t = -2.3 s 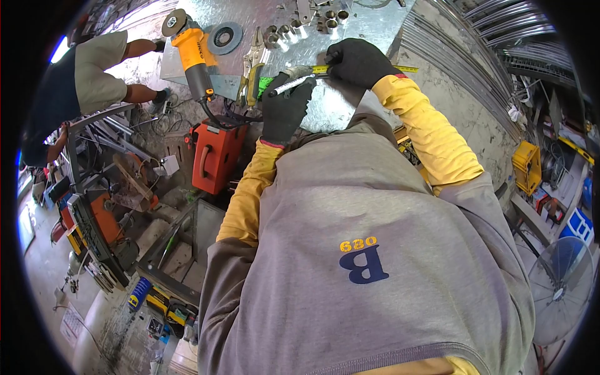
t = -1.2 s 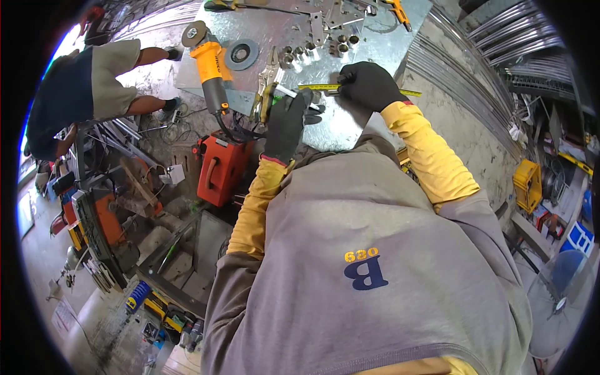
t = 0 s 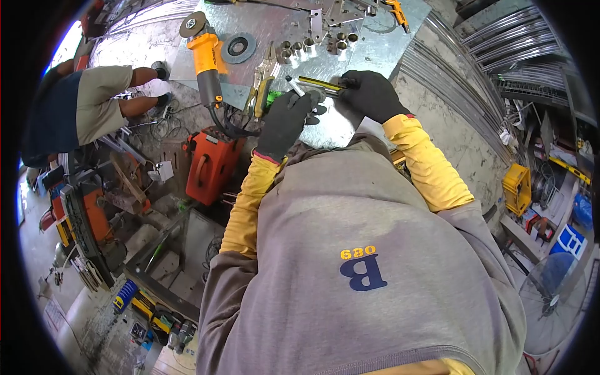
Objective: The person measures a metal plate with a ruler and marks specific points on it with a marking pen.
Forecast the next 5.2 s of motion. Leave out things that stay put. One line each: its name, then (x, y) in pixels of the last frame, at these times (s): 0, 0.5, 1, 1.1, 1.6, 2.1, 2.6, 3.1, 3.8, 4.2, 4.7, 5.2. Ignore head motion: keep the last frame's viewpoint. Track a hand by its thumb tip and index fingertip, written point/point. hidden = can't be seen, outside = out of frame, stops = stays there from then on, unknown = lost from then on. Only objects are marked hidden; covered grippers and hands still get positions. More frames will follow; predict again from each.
white marking pen: (298, 90) (304, 93) (305, 94) (304, 94) (307, 94) (312, 96) stops
left hand: (313, 95)/(319, 97) (315, 100)/(321, 101) (314, 99)/(319, 101) (314, 101)/(319, 101) (316, 102)/(322, 102) (318, 105)/(320, 108) (325, 110)/(320, 111) (324, 107)/(319, 110) stops

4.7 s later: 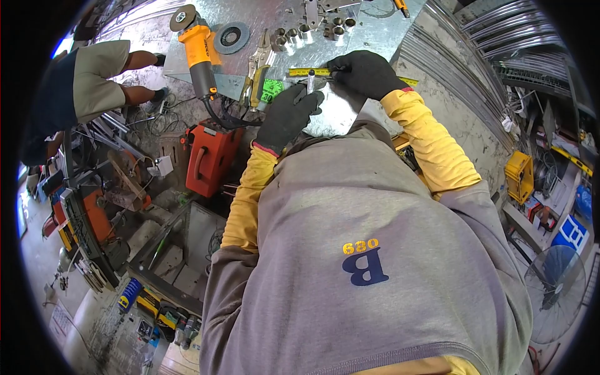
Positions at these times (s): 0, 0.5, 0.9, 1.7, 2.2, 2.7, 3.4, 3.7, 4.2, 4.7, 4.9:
white marking pen: (310, 83) (311, 84) (311, 84) (309, 83) (283, 81) (290, 78) (297, 80) (295, 80) (281, 75) (248, 87) (265, 86)
left hand: (320, 93)/(318, 99) (321, 93)/(319, 100) (319, 92)/(319, 97) (317, 93)/(319, 95) (295, 81)/(300, 74) (306, 79)/(305, 79) (313, 79)/(314, 73) (313, 80)/(314, 77) (289, 68)/(295, 65) (236, 85)/(264, 83) (258, 79)/(283, 78)

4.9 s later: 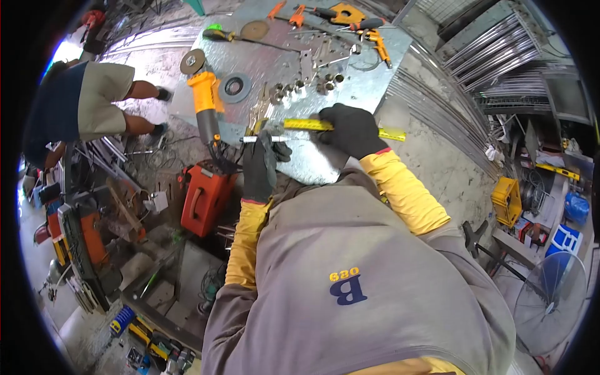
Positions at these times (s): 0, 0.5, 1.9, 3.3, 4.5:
white marking pen: (265, 139) (263, 139) (267, 139) (262, 140) (281, 136)
yellow ruler strip: (345, 128) (359, 102) (299, 100) (315, 121) (319, 119)
short steel tube piece: (319, 136) (346, 99) hidden hidden (304, 121)
left hand: (259, 132)/(281, 132) (258, 132)/(277, 127) (262, 134)/(277, 134) (264, 137)/(279, 133) (278, 130)/(296, 136)
right hand: (321, 137)/(324, 121) (347, 110)/(350, 98) (282, 107)/(273, 90) (307, 131)/(307, 113) (308, 131)/(305, 120)

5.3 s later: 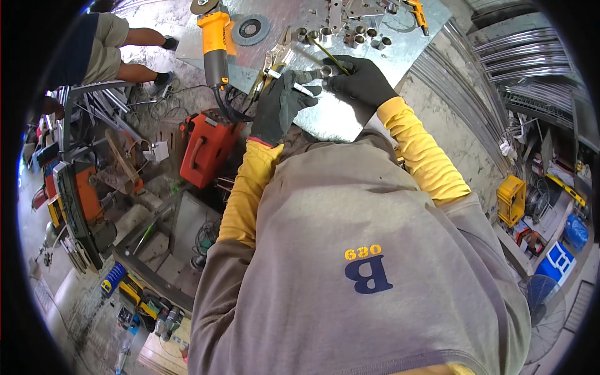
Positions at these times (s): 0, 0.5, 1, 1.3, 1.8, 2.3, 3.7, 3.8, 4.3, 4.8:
white marking pen: (290, 82) (290, 82) (289, 83) (290, 83) (290, 84) (290, 82) (284, 83) (279, 86) (277, 71) (284, 70)
left hand: (284, 70)/(310, 78) (288, 72)/(309, 77) (291, 76)/(306, 78) (284, 72)/(307, 77) (286, 72)/(303, 72) (283, 71)/(307, 72) (278, 79)/(299, 78) (278, 79)/(297, 79) (290, 72)/(298, 69) (300, 71)/(302, 70)

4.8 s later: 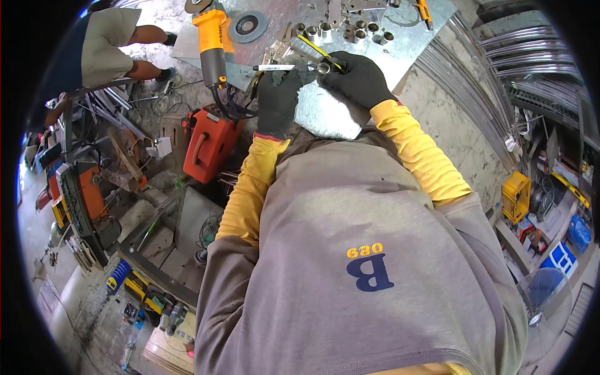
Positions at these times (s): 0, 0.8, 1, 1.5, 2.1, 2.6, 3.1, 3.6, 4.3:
left hand: (298, 68)/(300, 67) (304, 72)/(303, 84) (305, 73)/(303, 84) (301, 65)/(300, 70) (303, 65)/(303, 66) (303, 64)/(303, 63) (298, 70)/(299, 72) (304, 73)/(304, 78) (306, 73)/(306, 78)

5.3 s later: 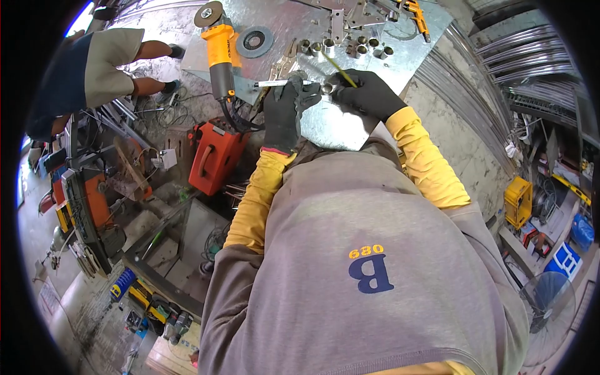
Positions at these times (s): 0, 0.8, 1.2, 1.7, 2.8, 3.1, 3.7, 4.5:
white marking pen: (281, 83) (286, 86) (291, 86) (294, 85) (295, 85) (286, 86) stops
left hand: (293, 79)/(305, 78) (303, 90)/(309, 87) (306, 92)/(310, 88) (309, 93)/(312, 88) (310, 92)/(311, 100) (301, 88)/(310, 84) (291, 81)/(306, 75) (295, 86)/(304, 81)

